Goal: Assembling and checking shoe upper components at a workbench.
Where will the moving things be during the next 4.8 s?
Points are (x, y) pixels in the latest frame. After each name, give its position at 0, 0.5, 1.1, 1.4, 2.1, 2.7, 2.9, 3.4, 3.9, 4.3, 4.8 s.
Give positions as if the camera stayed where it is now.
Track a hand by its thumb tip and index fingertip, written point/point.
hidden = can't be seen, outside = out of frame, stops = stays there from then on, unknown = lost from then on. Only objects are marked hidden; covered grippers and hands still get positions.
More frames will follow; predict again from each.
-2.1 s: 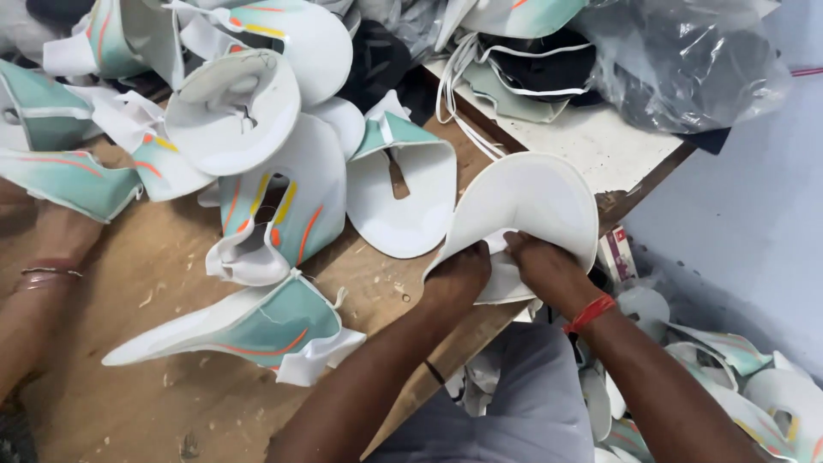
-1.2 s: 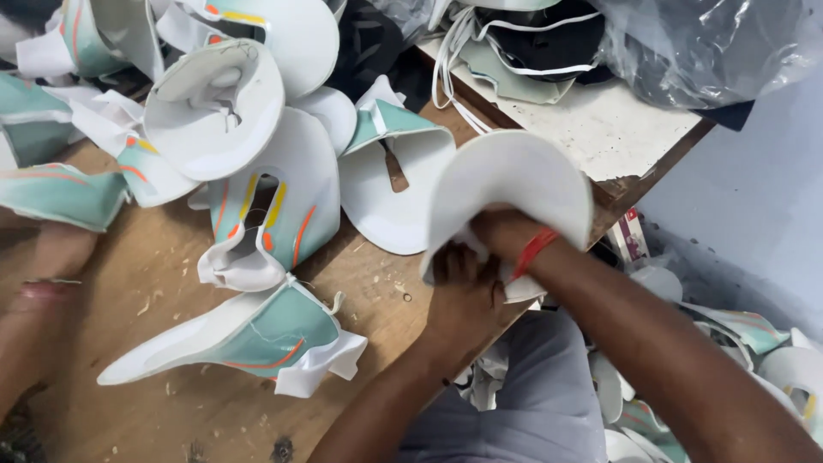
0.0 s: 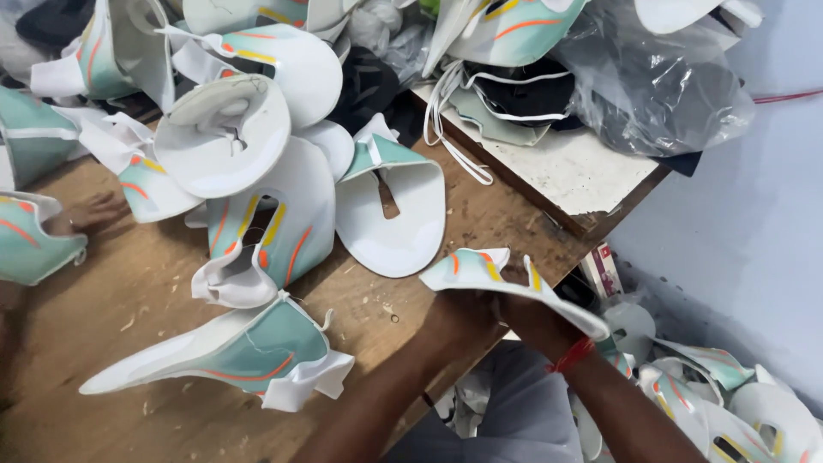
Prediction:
white and mint shoe upper: (512, 283) (530, 275) (479, 267) (476, 262) (492, 302) (488, 276) (496, 274) (407, 273) (428, 278) (435, 282) (436, 279)
left hand: (503, 318)/(497, 290) (486, 252)/(493, 249) (468, 284)/(468, 273) (466, 280)/(470, 267) (479, 273)/(482, 260) (505, 284)/(511, 262) (485, 285)/(497, 275) (430, 272)/(438, 249) (438, 281)/(447, 256) (450, 291)/(460, 254) (451, 307)/(458, 260)
right hand: (498, 291)/(488, 276) (496, 310)/(493, 293) (500, 290)/(486, 257) (494, 296)/(485, 266) (534, 267)/(496, 262) (508, 293)/(488, 272) (490, 292)/(474, 267) (461, 301)/(455, 283) (476, 300)/(472, 279) (481, 318)/(476, 299) (461, 334)/(471, 294)

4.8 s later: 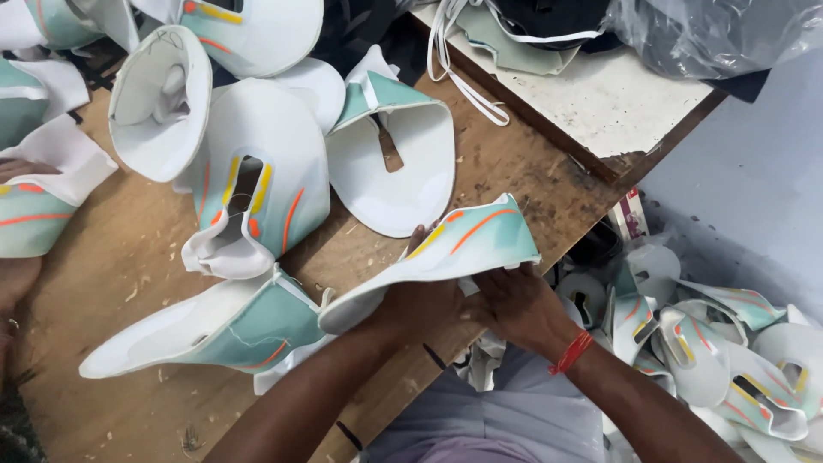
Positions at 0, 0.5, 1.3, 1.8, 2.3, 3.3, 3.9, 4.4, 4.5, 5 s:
white and mint shoe upper: (437, 257) (442, 258) (534, 252) (535, 254) (539, 251) (530, 261) (506, 264) (738, 371) (724, 396) (724, 396)
white and mint shoe upper: (219, 331) (219, 331) (219, 331) (219, 331) (219, 331) (219, 331) (219, 331) (219, 331) (219, 331) (209, 348)
left hand: (454, 286)/(460, 236) (484, 331)/(486, 300) (484, 290)/(469, 235) (466, 281)/(475, 243) (462, 268)/(477, 243) (485, 328)/(483, 266) (480, 355)/(467, 339) (500, 370)/(511, 312) (372, 348)/(372, 301) (156, 384)/(152, 342)
right hand: (465, 315)/(475, 272) (461, 284)/(459, 265) (485, 320)/(470, 304) (491, 255)/(480, 234) (489, 245)/(490, 218) (484, 316)/(467, 298) (447, 307)/(431, 278) (452, 385)/(425, 367) (465, 379)/(437, 363) (458, 370)/(453, 359)

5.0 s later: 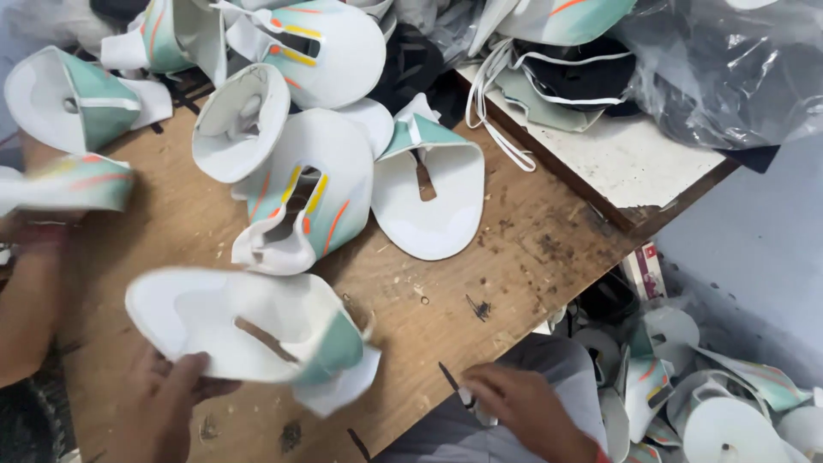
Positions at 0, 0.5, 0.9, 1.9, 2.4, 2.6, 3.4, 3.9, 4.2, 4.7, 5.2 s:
white and mint shoe upper: (251, 328) (502, 365) (529, 380) (479, 282) (493, 250) (502, 246) (532, 246) (525, 266) (559, 238) (562, 230) (563, 278)
left hand: (200, 353)/(201, 317) (380, 393)/(422, 339) (454, 307)/(470, 269) (503, 328)/(516, 307) (490, 290)/(489, 274) (493, 285)/(492, 273) (497, 303)/(495, 273) (526, 312)/(524, 286) (526, 313)/(525, 274) (527, 318)/(527, 289) (533, 295)/(538, 277)
right hand: (475, 385)/(470, 375) (522, 361)/(529, 290) (570, 356)/(557, 307) (566, 310)/(562, 300) (522, 309)/(522, 299) (531, 317)/(518, 298) (539, 284)/(531, 266) (526, 285)/(528, 264) (534, 264)/(531, 259) (512, 271)/(518, 258) (542, 295)/(546, 292)

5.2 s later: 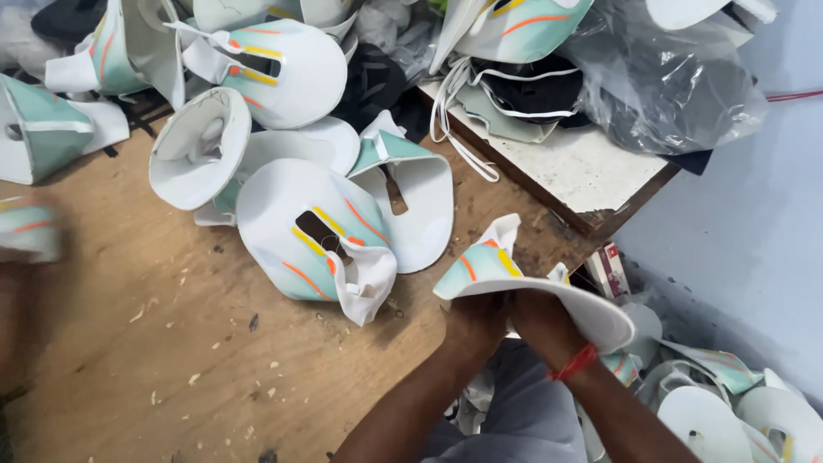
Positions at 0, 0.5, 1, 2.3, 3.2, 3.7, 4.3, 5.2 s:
white and mint shoe upper: (530, 286) (529, 287) (495, 234) (520, 262) (512, 277) (451, 274) (453, 286) (451, 283)
left hand: (504, 304)/(507, 286) (508, 330)/(505, 313) (487, 276)/(493, 262) (493, 285)/(494, 274) (487, 315)/(495, 294) (469, 285)/(470, 265) (475, 293)/(479, 257) (471, 318)/(472, 269)
right hand: (512, 303)/(516, 300) (518, 312)/(518, 301) (514, 324)/(499, 288) (506, 310)/(499, 283) (526, 300)/(518, 285) (484, 325)/(481, 300) (498, 310)/(488, 289) (484, 354)/(488, 305)

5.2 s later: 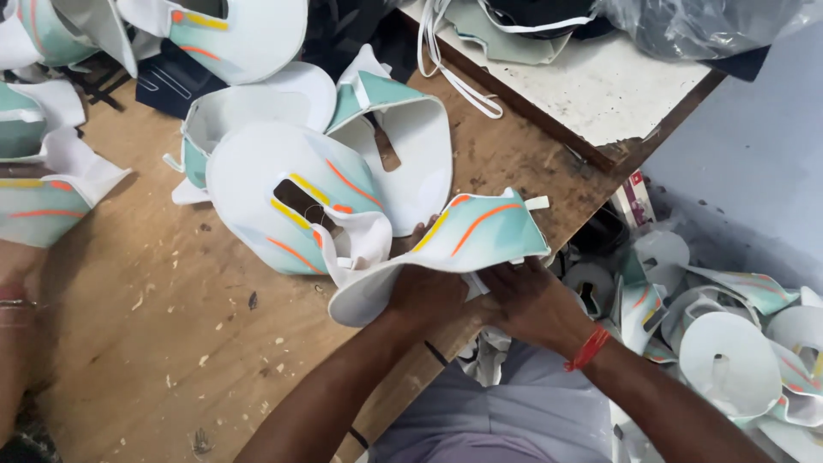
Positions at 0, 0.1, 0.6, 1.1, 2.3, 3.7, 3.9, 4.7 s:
white and mint shoe upper: (444, 248) (443, 248) (465, 243) (436, 255) (515, 248) (523, 259) (504, 270) (652, 274)
left hand: (468, 282)/(465, 231) (469, 288)/(467, 231) (497, 323)/(500, 294) (494, 288)/(491, 250) (448, 255)/(462, 235) (492, 358)/(486, 288) (494, 364)/(476, 333) (442, 357)/(451, 355)
right hand: (483, 320)/(484, 269) (487, 322)/(480, 268) (474, 278)/(472, 259) (510, 236)/(498, 207) (489, 249)/(481, 225) (484, 276)/(476, 253) (462, 292)/(459, 271) (371, 315)/(370, 299)

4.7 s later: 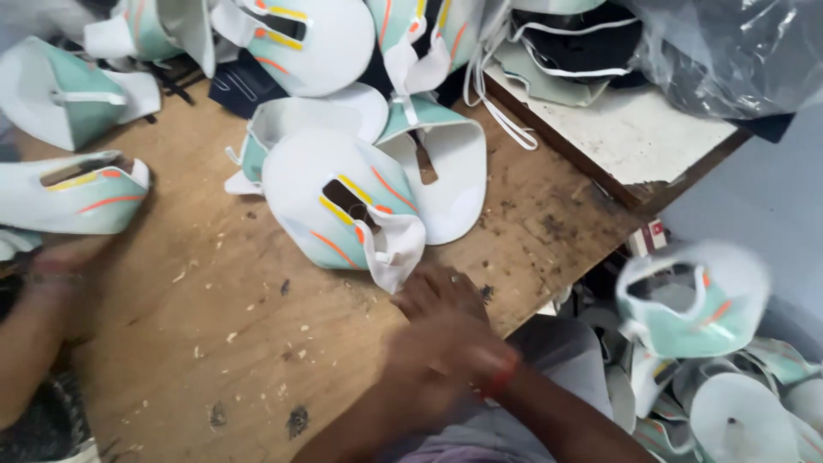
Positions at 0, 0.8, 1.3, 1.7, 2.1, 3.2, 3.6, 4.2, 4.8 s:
white and mint shoe upper: (692, 302) (633, 281) stops
white and mint shoe upper: (342, 201) (445, 258) (432, 268) (440, 292) (479, 358) (491, 312) (513, 320) (497, 322) (338, 201)
left hand: (472, 354)/(482, 353) (427, 327)/(443, 312) (450, 351)/(454, 336) (446, 368)/(451, 350) (462, 412)/(475, 351) (444, 347)/(460, 331) (482, 367)/(499, 352) (493, 327)/(500, 304) (431, 266)/(451, 240)
right hand: (402, 309)/(403, 293) (486, 338)/(488, 313) (564, 378)/(548, 347) (576, 331)/(571, 332) (564, 330)/(559, 305) (585, 420)/(581, 363) (553, 411)/(552, 320) (545, 351)/(547, 320) (571, 350)/(571, 337)

